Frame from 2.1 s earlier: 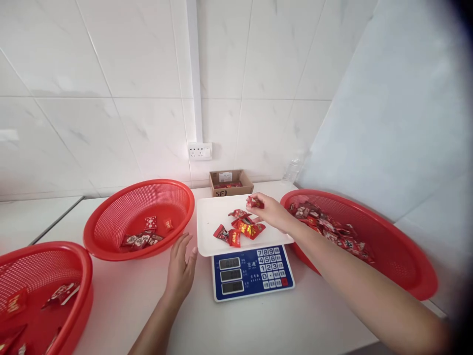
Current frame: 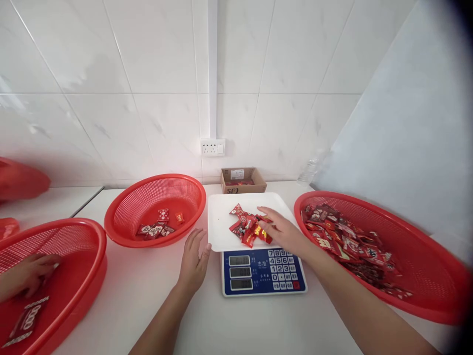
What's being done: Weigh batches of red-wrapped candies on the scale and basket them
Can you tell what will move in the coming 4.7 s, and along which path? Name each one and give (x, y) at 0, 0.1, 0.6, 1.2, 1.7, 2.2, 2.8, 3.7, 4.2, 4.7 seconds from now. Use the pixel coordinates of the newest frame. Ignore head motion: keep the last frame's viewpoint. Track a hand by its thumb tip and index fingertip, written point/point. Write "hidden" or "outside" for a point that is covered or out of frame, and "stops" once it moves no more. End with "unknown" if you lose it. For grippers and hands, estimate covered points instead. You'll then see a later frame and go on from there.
red plastic basket: (156, 209) (156, 209) (156, 209) (156, 209) (156, 209) (157, 211) (162, 213) (170, 228) (158, 270) (152, 283)
left hand: (208, 244)/(207, 231) (207, 244)/(206, 231) (206, 242)/(204, 231) (213, 247)/(213, 234) (190, 239)/(197, 233) (165, 239)/(165, 239) (184, 239)/(183, 241) (122, 273)/(126, 276) (81, 324)/(65, 301) (71, 293)/(51, 297)
right hand: (261, 220)/(257, 208) (276, 223)/(272, 212) (315, 275)/(305, 266) (307, 274)/(297, 261) (313, 271)/(305, 264) stops

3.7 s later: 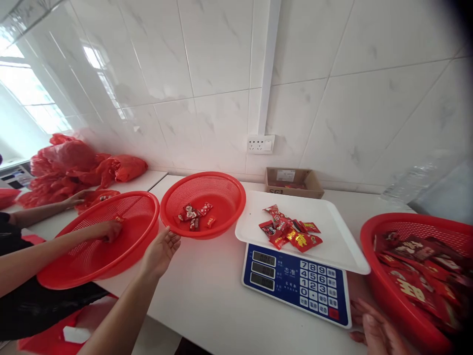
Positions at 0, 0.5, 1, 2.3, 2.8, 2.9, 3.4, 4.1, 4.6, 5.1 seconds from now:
red plastic basket: (203, 204) (190, 232) (186, 240) (131, 284) (96, 239) stops
red plastic basket: (102, 239) (102, 239) (102, 239) (102, 239) (102, 239) (102, 239) (195, 201) (191, 206) stops
handful of small red candies: (275, 223) (275, 223) (275, 223) (275, 223) (275, 223) (275, 223) (275, 223) (285, 224) (240, 192) (202, 216)
left hand: (171, 228)/(172, 230) (147, 248)/(142, 232) (145, 230)/(136, 227) (151, 216)/(171, 204) (170, 224)/(172, 198) (164, 224)/(172, 200) (195, 228)/(189, 230) (300, 241)/(295, 222) (250, 191)/(246, 191) (298, 236)/(293, 209)

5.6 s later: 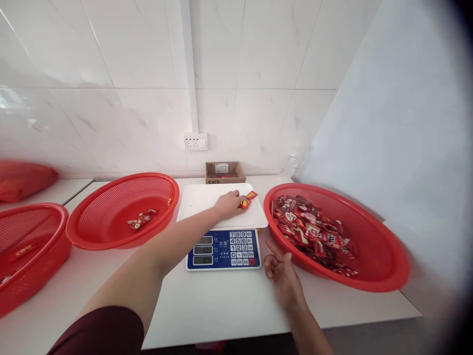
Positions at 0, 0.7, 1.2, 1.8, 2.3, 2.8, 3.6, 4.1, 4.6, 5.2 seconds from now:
bunch of red and yellow candy packets: (246, 201) (248, 196) (249, 199) (243, 202) (237, 204) (240, 206) (179, 209) (142, 211) stops
right hand: (284, 253)/(265, 245) (269, 244)/(264, 231) (261, 259)/(255, 250) (268, 255)/(263, 240) (288, 238)/(291, 209) (262, 263)/(251, 237) (311, 232)/(304, 220) (296, 238)/(280, 217) (300, 228)/(304, 207) (308, 223)/(308, 216)

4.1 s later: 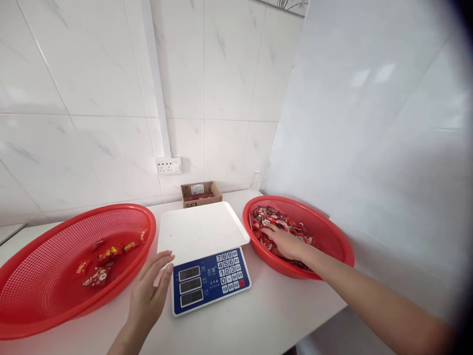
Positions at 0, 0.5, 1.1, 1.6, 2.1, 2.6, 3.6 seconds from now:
bunch of red and cream candy packets: hidden hidden (283, 227) (294, 206) (209, 224) (203, 236) (203, 236)
small dark red candy: hidden hidden hidden (299, 205) (220, 211) (223, 217) hidden
left hand: (170, 267)/(172, 258) (163, 277)/(167, 274) (168, 276)/(171, 275) stops
right hand: (276, 247)/(260, 230) (278, 236)/(276, 217) (283, 231)/(281, 225) (286, 205)/(287, 205) (213, 212)/(215, 210) (213, 218)/(213, 212) (199, 240)/(198, 225)

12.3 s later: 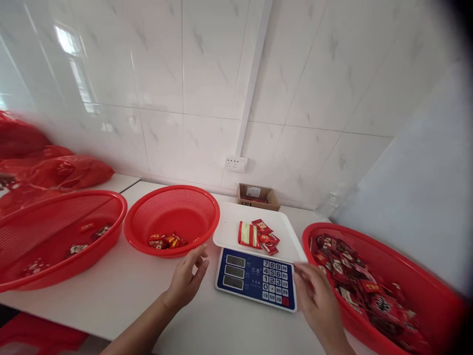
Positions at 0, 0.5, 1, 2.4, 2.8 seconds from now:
bunch of red and cream candy packets: (256, 236) (251, 229) (261, 198) (194, 226) (194, 226)
small dark red candy: (269, 247) (269, 247) (269, 247) (262, 236) (249, 217)
left hand: (204, 263)/(208, 247) (192, 253)/(193, 245) (175, 260)/(178, 257) stops
right hand: (294, 278)/(292, 268) (247, 233)/(250, 220) (257, 199)/(264, 196) (262, 242)/(260, 230) (249, 218)/(251, 220)

